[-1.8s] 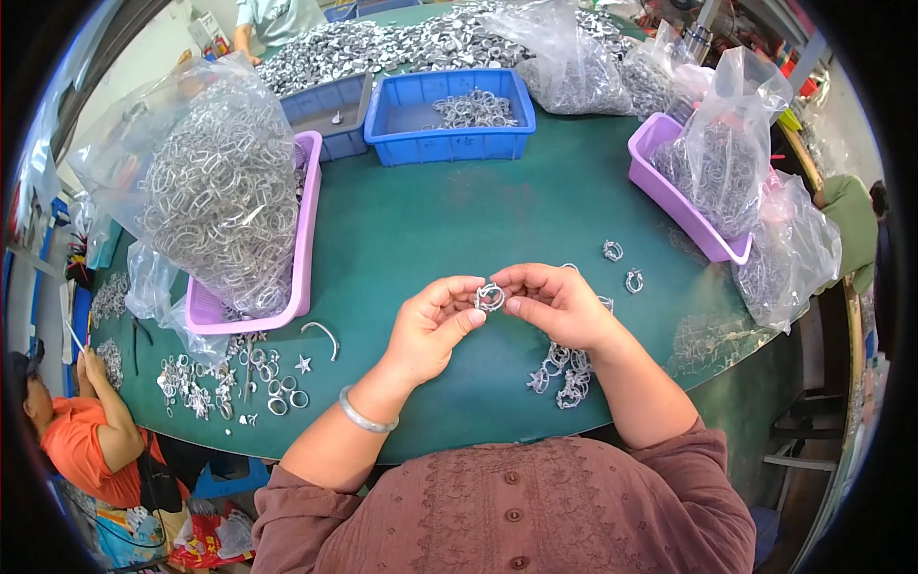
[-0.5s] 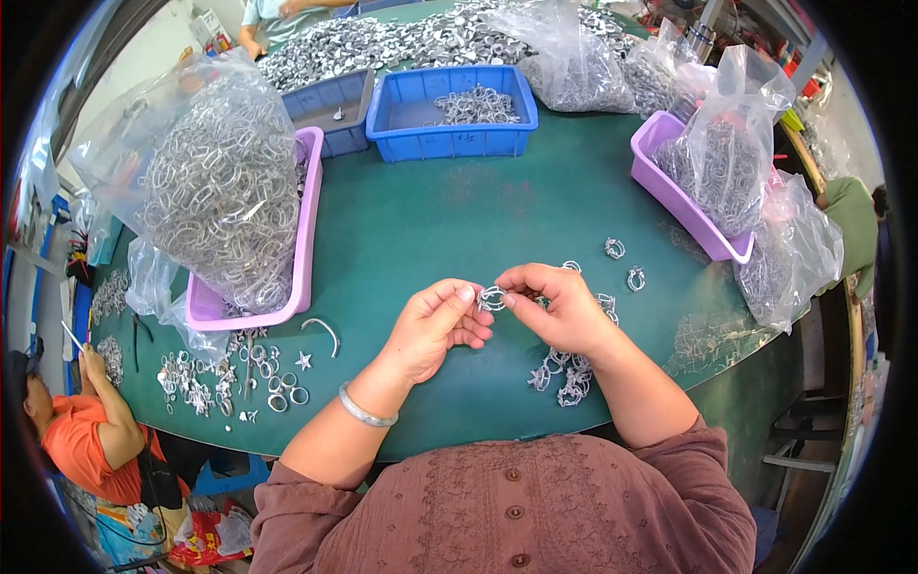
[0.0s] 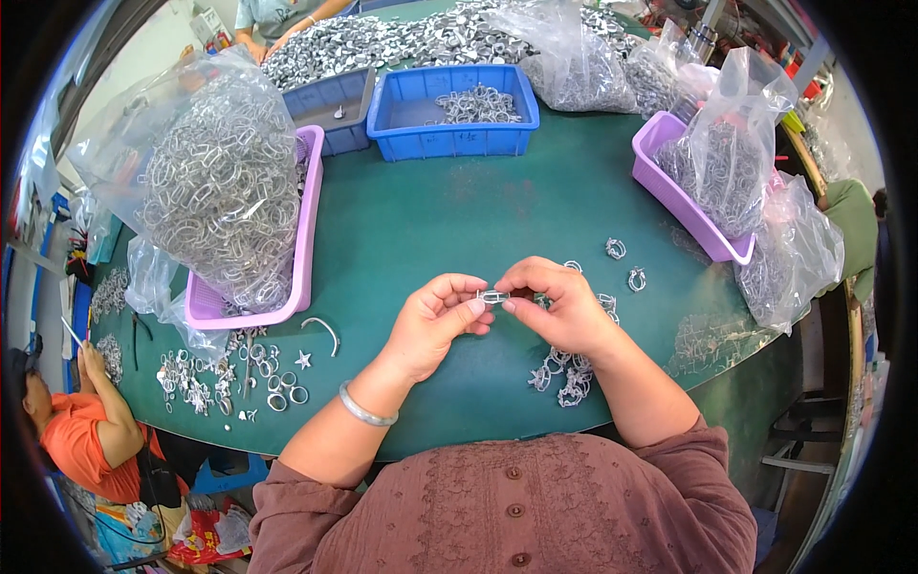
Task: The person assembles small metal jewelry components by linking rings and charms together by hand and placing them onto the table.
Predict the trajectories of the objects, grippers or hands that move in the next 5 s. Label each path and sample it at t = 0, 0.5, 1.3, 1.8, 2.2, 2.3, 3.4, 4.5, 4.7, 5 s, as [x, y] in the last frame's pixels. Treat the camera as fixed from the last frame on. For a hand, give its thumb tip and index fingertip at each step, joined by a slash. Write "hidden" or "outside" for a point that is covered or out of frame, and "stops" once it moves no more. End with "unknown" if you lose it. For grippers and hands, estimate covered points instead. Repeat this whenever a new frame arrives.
silver ring with charm: [492, 297] [494, 295] [486, 295] [481, 299] [456, 318] [454, 322] hidden [463, 335] stops
silver ring with charm: [572, 268] [572, 268] [572, 268] [576, 271] [578, 274] [579, 274] [501, 297] stops
left hand: [476, 297]/[483, 286] [482, 312]/[479, 267] [479, 306]/[485, 275] [478, 306]/[486, 275] [456, 302]/[475, 283] [460, 302]/[478, 288] [487, 309]/[499, 302] [473, 291]/[493, 302] [473, 291]/[492, 304] [471, 291]/[489, 310]
right hand: [511, 301]/[502, 287] [510, 304]/[501, 268] [512, 305]/[502, 260] [581, 263]/[568, 253] [584, 281]/[568, 262] [583, 285]/[569, 265] [516, 301]/[504, 283] [512, 297]/[500, 285] stops

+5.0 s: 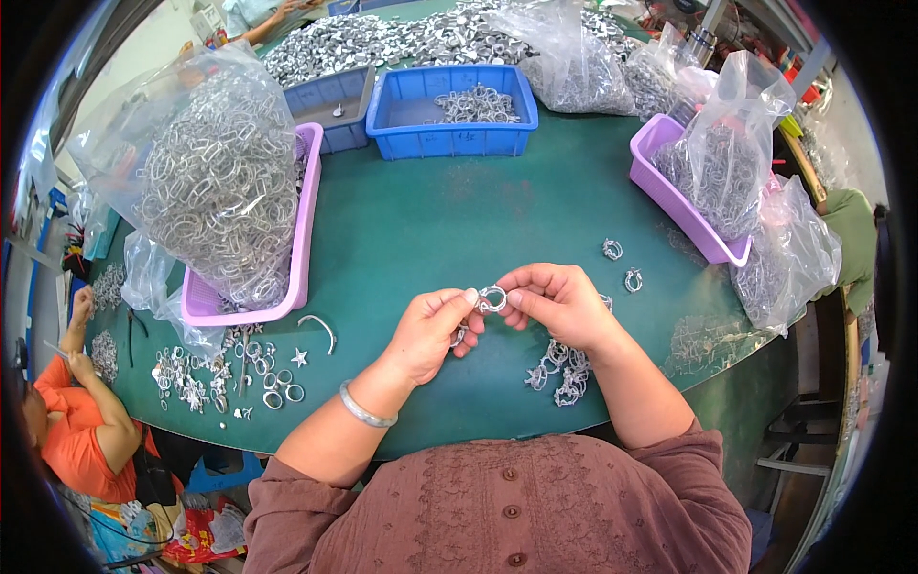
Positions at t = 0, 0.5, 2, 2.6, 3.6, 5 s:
silver ring with charm: [458, 336] [458, 336] [456, 323] [435, 321] [446, 321] [452, 327]
silver ring with charm: [492, 300] [491, 300] [493, 300] [724, 241] hidden hidden
silver ring with star charm: [563, 279] [563, 279] [563, 279] [563, 279] [566, 278] [491, 301]
left hand: [468, 291]/[486, 310] [470, 293]/[486, 310] [487, 318]/[490, 292] [468, 318]/[471, 296] [477, 313]/[483, 302] [497, 324]/[483, 311]
right hand: [511, 293]/[497, 287] [511, 295]/[499, 288] [506, 305]/[498, 288] [726, 253]/[729, 239] [575, 293]/[569, 265] [498, 314]/[501, 286]

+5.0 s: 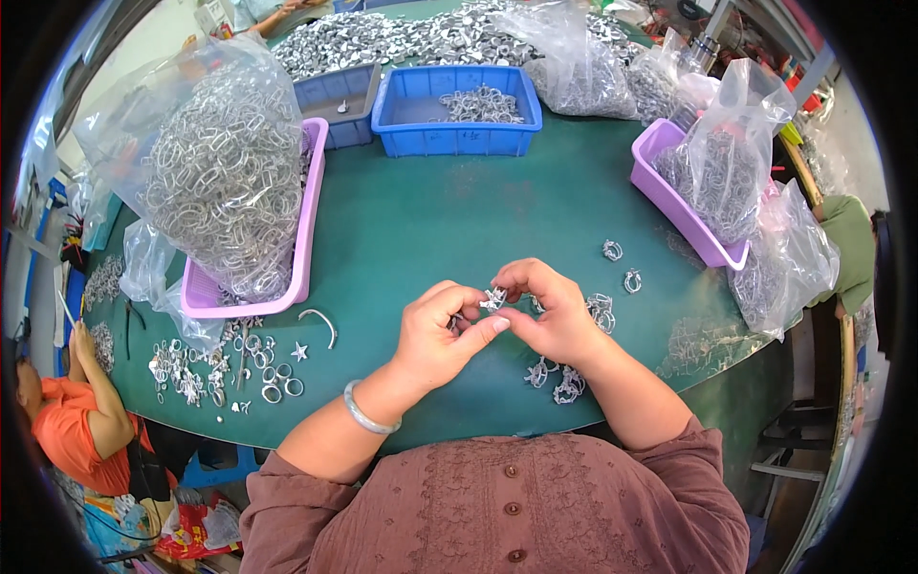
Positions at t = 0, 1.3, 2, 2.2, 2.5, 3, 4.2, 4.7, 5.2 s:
left hand: [499, 321]/[485, 308] [489, 313]/[479, 273] [492, 312]/[484, 276] [491, 314]/[484, 279] [491, 313]/[483, 282] [491, 309]/[482, 292] [487, 312]/[487, 290] [490, 314]/[491, 292] [492, 316]/[495, 293]

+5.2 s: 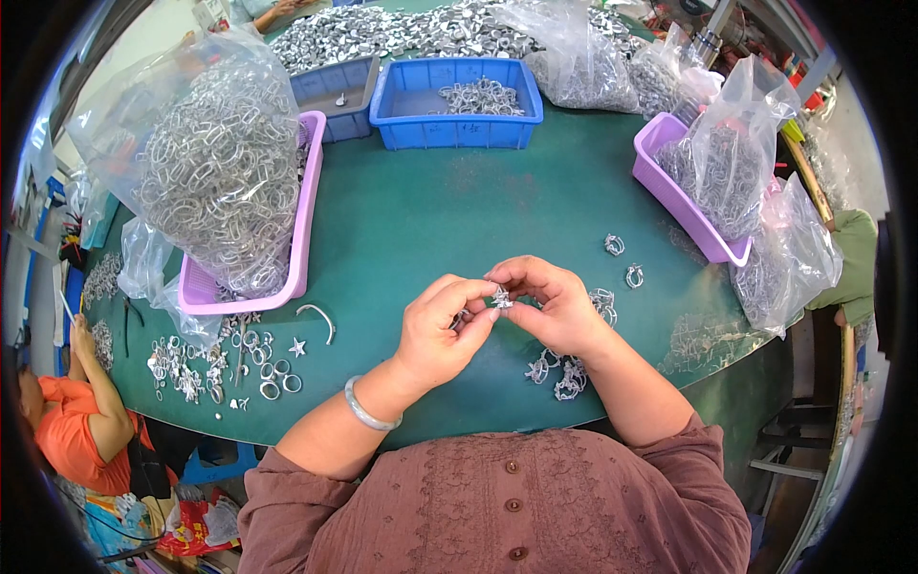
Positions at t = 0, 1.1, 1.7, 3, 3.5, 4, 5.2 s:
silver ring with charm: [460, 317] [454, 315] [446, 306] [445, 307] [446, 305] [446, 302] [450, 316]
silver ring with star charm: [501, 298] [496, 295] [496, 285] [495, 286] [495, 291] [495, 290] [467, 286]
left hand: [492, 311]/[495, 288] [491, 308]/[492, 280] [481, 300]/[485, 269] [480, 299]/[485, 274] [475, 291]/[479, 280] [480, 301]/[477, 272] [462, 301]/[478, 271]
right hand: [504, 307]/[494, 279] [501, 311]/[498, 279] [508, 302]/[505, 267] [507, 301]/[502, 272] [509, 304]/[501, 277] [511, 301]/[504, 264] [564, 270]/[552, 249]

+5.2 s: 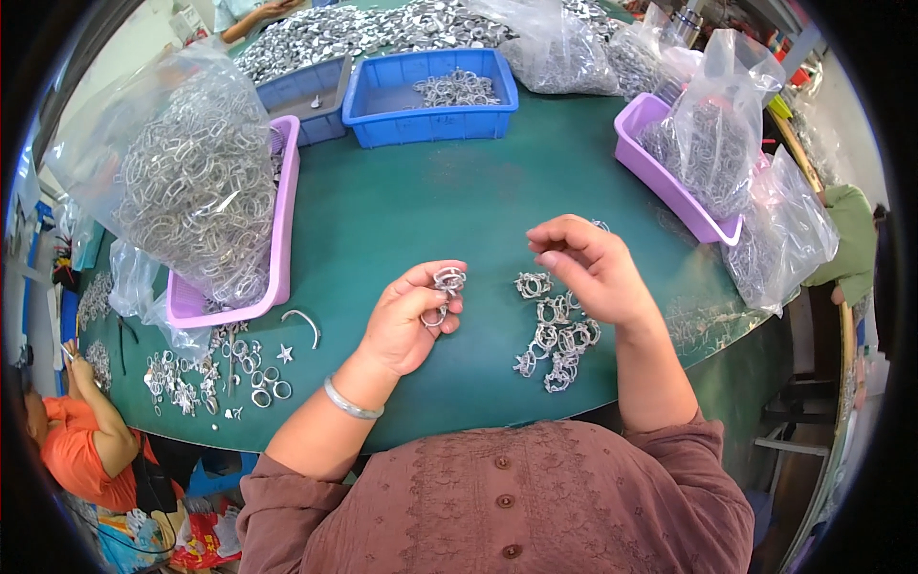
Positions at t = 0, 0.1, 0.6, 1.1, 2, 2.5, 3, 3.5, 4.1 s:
silver ring with charm: [433, 313] [433, 312] [452, 312] [448, 325] [449, 324] [448, 323] [446, 324] [445, 321] hidden
silver ring with star charm: [449, 281] [443, 281] [455, 306] [453, 323] [456, 323] [453, 320] [452, 321] [449, 318] hidden
silver ring with star charm: [534, 284] [534, 284] [524, 289] [494, 305] [496, 304] [494, 305] [491, 304] [492, 296] hidden
left hand: [444, 298]/[460, 265] [433, 294]/[455, 267] [457, 306]/[464, 282] [492, 330]/[493, 301] [491, 325]/[487, 293] [482, 315]/[487, 291] [478, 316]/[485, 288] [484, 314]/[476, 291] [482, 309]/[478, 283]
right hand: [546, 259]/[533, 239] [568, 263]/[558, 251] [531, 304]/[536, 283] [504, 308]/[503, 290] [509, 305]/[509, 292] [503, 314]/[505, 296] [501, 315]/[503, 298] [502, 310]/[504, 282] [509, 305]/[507, 275]

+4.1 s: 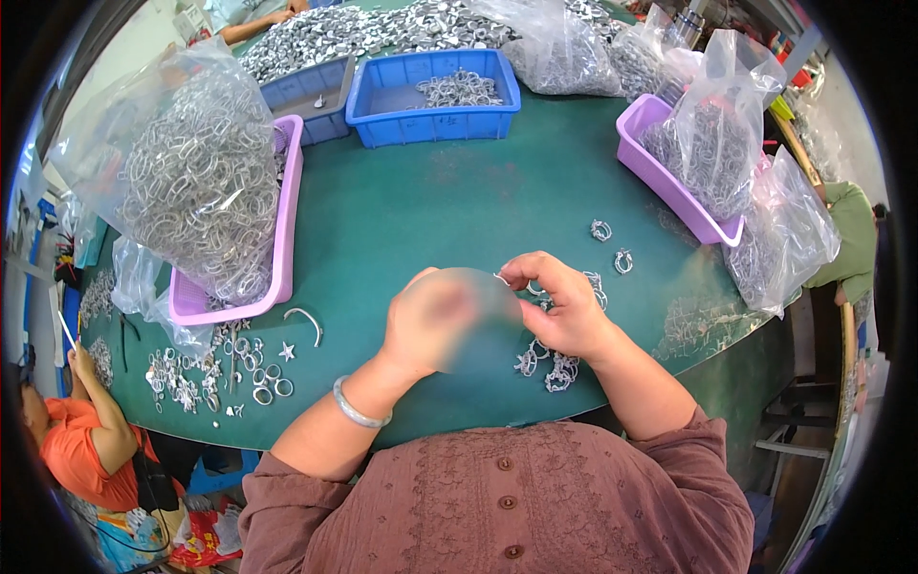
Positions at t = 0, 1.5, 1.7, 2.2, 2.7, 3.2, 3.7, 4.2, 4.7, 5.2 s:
silver ring with charm: hidden [454, 340] [454, 340] [453, 338] [449, 306] [457, 325] [470, 340] [488, 318] [478, 321] [483, 335]
silver ring with star charm: hidden [457, 334] [458, 334] [456, 330] [465, 304] [471, 323] [482, 346] [494, 329] [478, 336] [483, 347]
silver ring with star charm: hidden [489, 293] [489, 293] [498, 288] [506, 285] [500, 307] [512, 318] [524, 329] [525, 320] [503, 329]
left hand: [483, 308]/[479, 282] [466, 288]/[481, 314] [467, 286]/[481, 312] [461, 283]/[484, 305] [464, 314]/[471, 258] [465, 324]/[454, 261] [470, 342]/[450, 265] [468, 322]/[476, 267] [474, 329]/[481, 309] [471, 335]/[489, 310]
right hand: [510, 304]/[508, 274] [508, 298]/[502, 285] [508, 293]/[502, 285] [511, 289]/[507, 284] [522, 284]/[516, 270] [492, 323]/[480, 298] [499, 355]/[486, 342] [509, 348]/[507, 333] [521, 341]/[513, 285] [508, 351]/[491, 285]

